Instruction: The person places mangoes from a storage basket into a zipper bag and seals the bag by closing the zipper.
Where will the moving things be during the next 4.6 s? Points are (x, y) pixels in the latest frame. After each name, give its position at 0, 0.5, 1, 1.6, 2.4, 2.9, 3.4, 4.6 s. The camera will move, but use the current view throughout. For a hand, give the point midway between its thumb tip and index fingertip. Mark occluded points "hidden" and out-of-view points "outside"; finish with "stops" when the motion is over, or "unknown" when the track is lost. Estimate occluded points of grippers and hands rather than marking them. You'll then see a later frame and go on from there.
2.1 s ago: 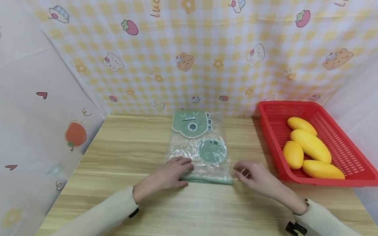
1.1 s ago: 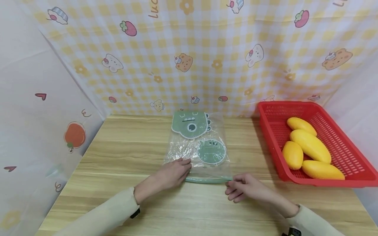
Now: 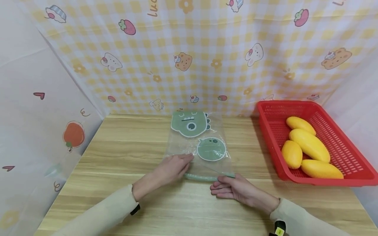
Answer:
left hand: (190, 162) (192, 147) (193, 139) (184, 162) (181, 171) (179, 172) stops
right hand: (214, 184) (214, 185) (214, 186) (217, 184) (222, 187) (228, 188) (235, 188) (251, 176)

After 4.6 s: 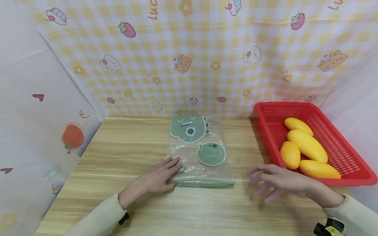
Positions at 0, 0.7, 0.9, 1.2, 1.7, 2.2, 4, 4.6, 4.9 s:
right hand: (250, 177) (265, 168) (271, 163) (278, 154) (288, 143) (292, 140) (282, 152) unknown

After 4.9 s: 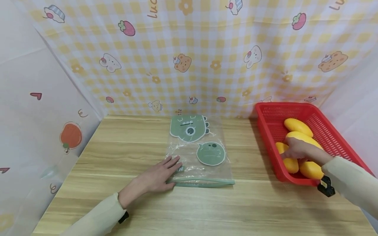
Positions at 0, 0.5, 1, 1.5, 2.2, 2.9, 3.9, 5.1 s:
yellow mango: (289, 155) (289, 154) (292, 153) (297, 151) (302, 147) (300, 142) (284, 137) (264, 146)

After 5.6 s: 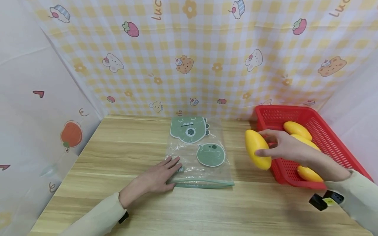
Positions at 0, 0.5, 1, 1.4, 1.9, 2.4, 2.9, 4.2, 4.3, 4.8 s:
yellow mango: (258, 149) (252, 157) (250, 163) (250, 167) (250, 171) (247, 173) (239, 174) (231, 180) (230, 181) (227, 184)
right hand: (255, 144) (249, 151) (247, 159) (246, 161) (246, 166) (243, 168) (236, 169) (228, 176) (227, 176) (224, 179)

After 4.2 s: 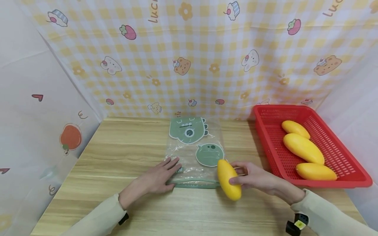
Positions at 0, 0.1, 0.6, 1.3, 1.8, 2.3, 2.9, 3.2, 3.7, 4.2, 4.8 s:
yellow mango: (229, 180) (229, 180) (225, 184) (220, 190) (216, 196) (211, 206) (208, 210) (206, 210) (204, 209) (201, 206) (198, 199)
right hand: (226, 176) (226, 176) (222, 179) (216, 185) (212, 195) (207, 203) (205, 207) (203, 208) (200, 207) (198, 205) (195, 202)

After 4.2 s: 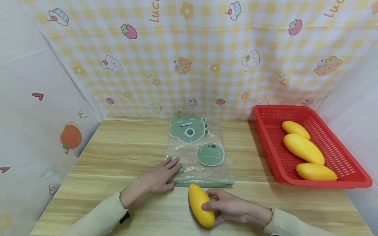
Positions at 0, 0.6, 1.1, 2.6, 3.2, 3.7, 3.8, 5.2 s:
yellow mango: (201, 206) (198, 198) (198, 196) (193, 189) (193, 182) (193, 182) (190, 182) (189, 181)
right hand: (198, 205) (196, 201) (195, 199) (190, 208) (191, 203) (189, 208) (189, 209) (172, 213)

